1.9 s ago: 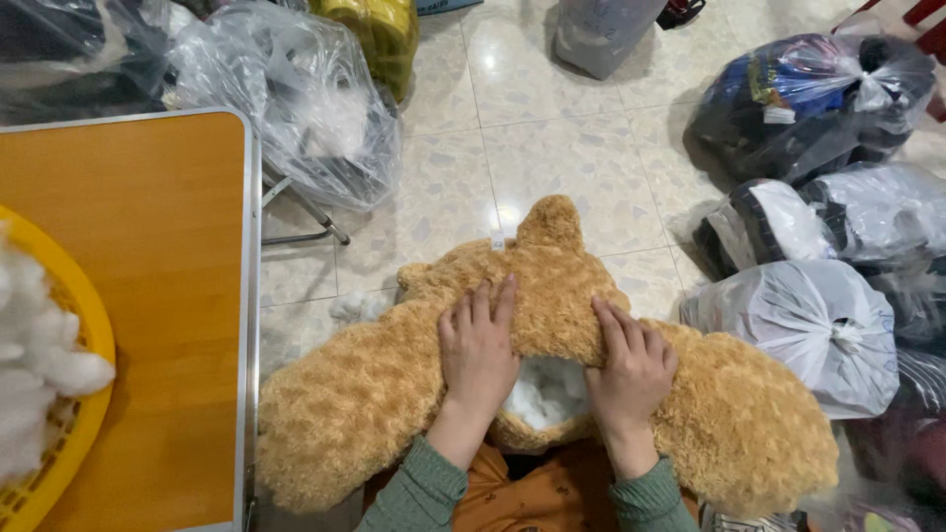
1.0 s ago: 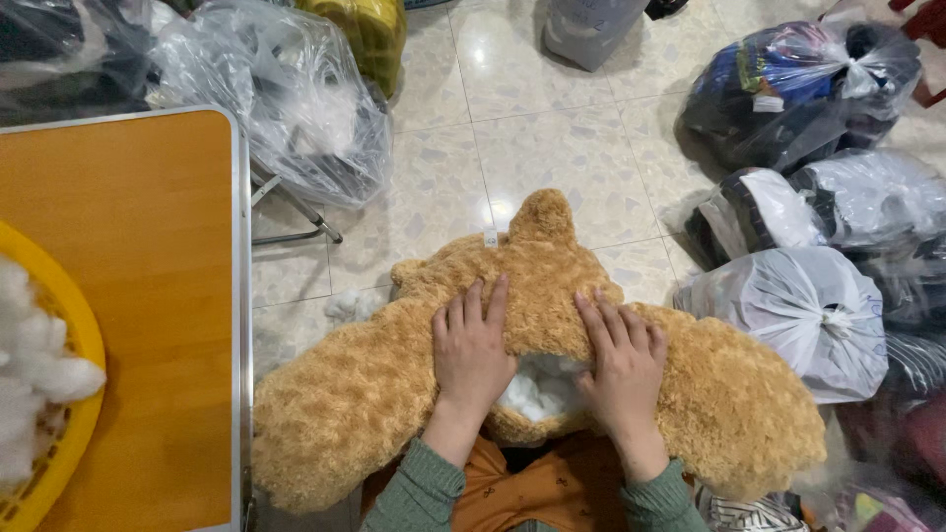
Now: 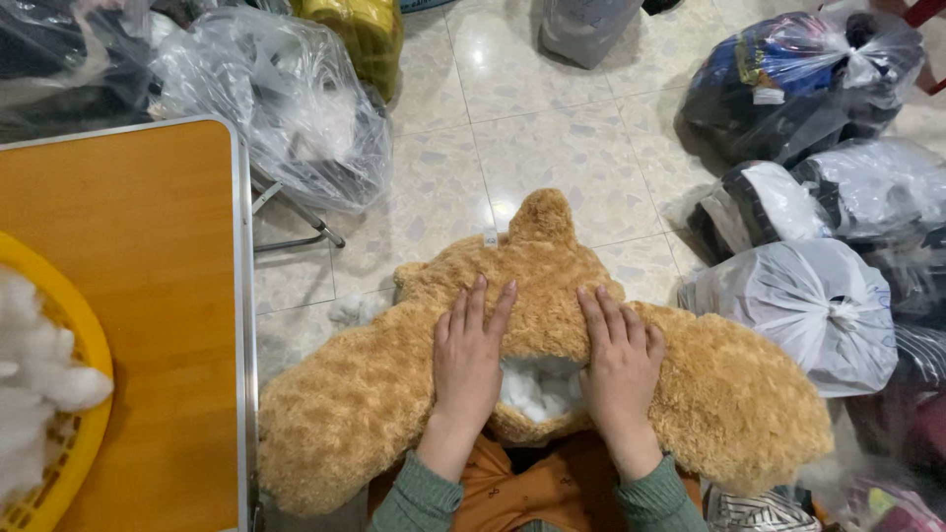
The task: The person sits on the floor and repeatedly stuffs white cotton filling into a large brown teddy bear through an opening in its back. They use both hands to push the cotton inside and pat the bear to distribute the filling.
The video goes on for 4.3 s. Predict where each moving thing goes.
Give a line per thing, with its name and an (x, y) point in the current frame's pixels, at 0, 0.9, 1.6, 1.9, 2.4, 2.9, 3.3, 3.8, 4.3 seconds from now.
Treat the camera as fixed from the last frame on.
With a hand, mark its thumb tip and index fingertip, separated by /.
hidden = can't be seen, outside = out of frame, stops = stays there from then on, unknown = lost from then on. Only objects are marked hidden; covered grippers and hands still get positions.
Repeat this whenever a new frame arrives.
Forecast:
large brown teddy bear: (544, 332) (542, 332) (544, 331) (536, 337) (539, 331) (520, 320) stops
clump of white cotton filling: hidden hidden hidden hidden hidden hidden outside (107, 417) (150, 435)
left hand: (477, 343)/(508, 282) (490, 370)/(492, 293) (510, 359)/(485, 291) (513, 363)/(483, 295) (517, 364)/(490, 291) (407, 349)/(359, 307) (12, 346)/outside (154, 432)/(130, 407) (209, 408)/(115, 385)
right hand: (601, 356)/(586, 290) (590, 379)/(587, 296) (588, 361)/(590, 297) (556, 369)/(586, 300) (565, 372)/(593, 304) (574, 341)/(599, 287) (573, 344)/(600, 292) (572, 355)/(599, 302) (572, 362)/(599, 305)

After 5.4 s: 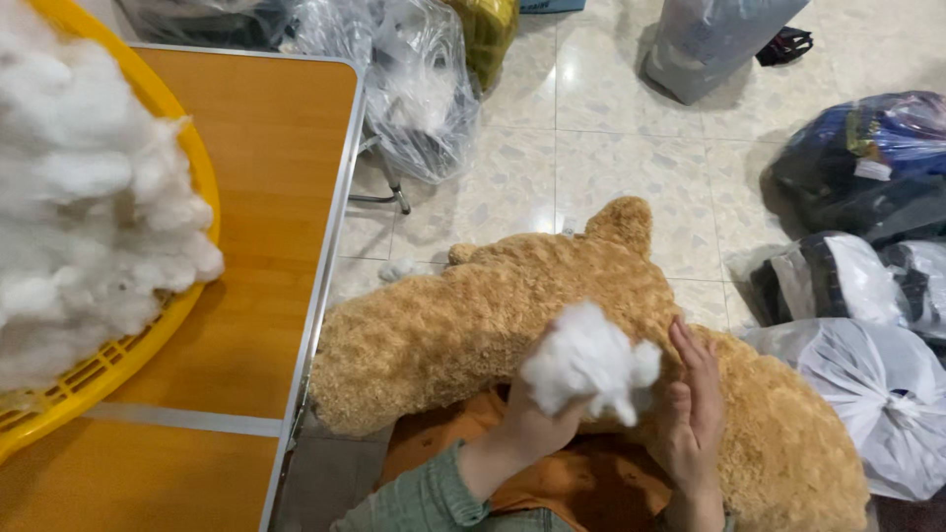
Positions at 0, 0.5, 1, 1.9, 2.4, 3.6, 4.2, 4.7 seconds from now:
large brown teddy bear: (603, 332) (607, 334) (604, 334) (609, 340) (616, 338) stops
clump of white cotton filling: (588, 362) (592, 402) (601, 400) (592, 386) (600, 382) hidden hidden hidden
left hand: (604, 380)/(602, 353) (576, 394)/(581, 382) (590, 423)/(601, 383) (575, 381)/(577, 310) (571, 369)/(575, 308) (570, 352)/(560, 302) (561, 348)/(555, 301) (524, 337)/(562, 289)
right hand: (671, 380)/(675, 328) (611, 388)/(621, 361) (617, 385)/(645, 324) (574, 429)/(584, 405) (557, 425)/(583, 371) (541, 429)/(566, 399) (549, 431)/(565, 402) (573, 448)/(589, 410)

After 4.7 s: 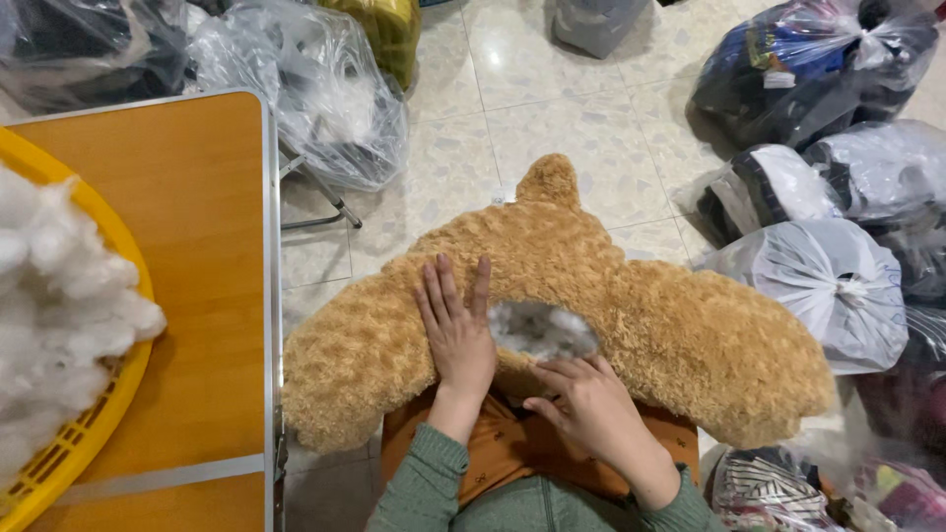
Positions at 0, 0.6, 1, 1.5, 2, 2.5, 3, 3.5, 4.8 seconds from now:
large brown teddy bear: (550, 290) (560, 298) (569, 338) (585, 319) (563, 290) (578, 276) (571, 274) (566, 292) (576, 321)
clump of white cotton filling: hidden hidden hidden hidden hidden outside outside (123, 493) (444, 345)
left hand: (466, 315)/(483, 259) (503, 366)/(504, 365) (509, 424)/(515, 424) (530, 407)/(529, 399) (405, 353)/(377, 320) outside (62, 390)/(60, 378) (301, 414)/(239, 389) (421, 372)/(426, 354)
right hand: (531, 404)/(540, 366) (560, 395)/(553, 387) (571, 440)/(568, 437) (574, 429)/(572, 405) (569, 419)/(568, 383) (549, 411)/(544, 368) (548, 419)/(535, 377) (545, 432)/(533, 390) (560, 435)/(563, 393)

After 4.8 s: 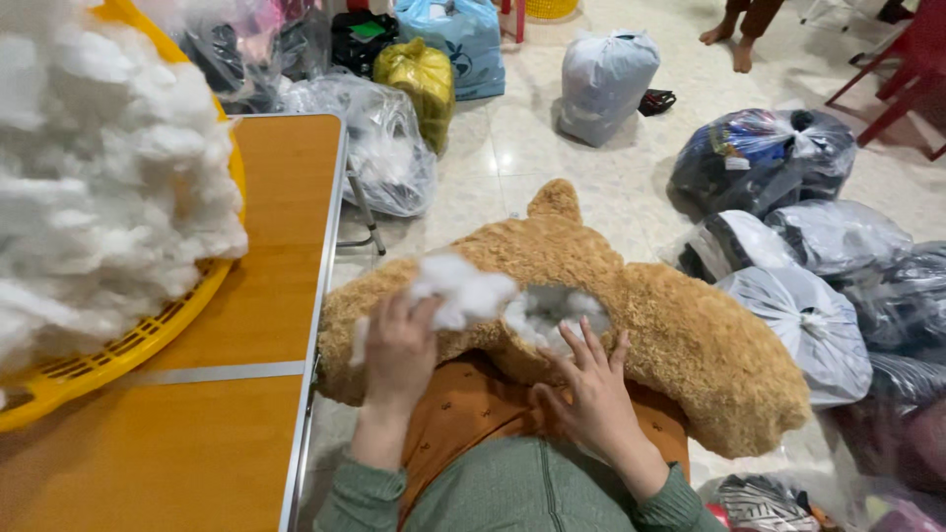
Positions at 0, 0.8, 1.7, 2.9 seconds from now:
clump of white cotton filling: (452, 293) (522, 314) (544, 319) (535, 327)
left hand: (431, 313)/(437, 298) (527, 342)/(544, 307) (562, 371)/(545, 368) (546, 392)/(538, 379)
right hand: (542, 387)/(546, 345) (558, 362)/(570, 331) (575, 376)/(589, 315) (585, 368)/(592, 313)

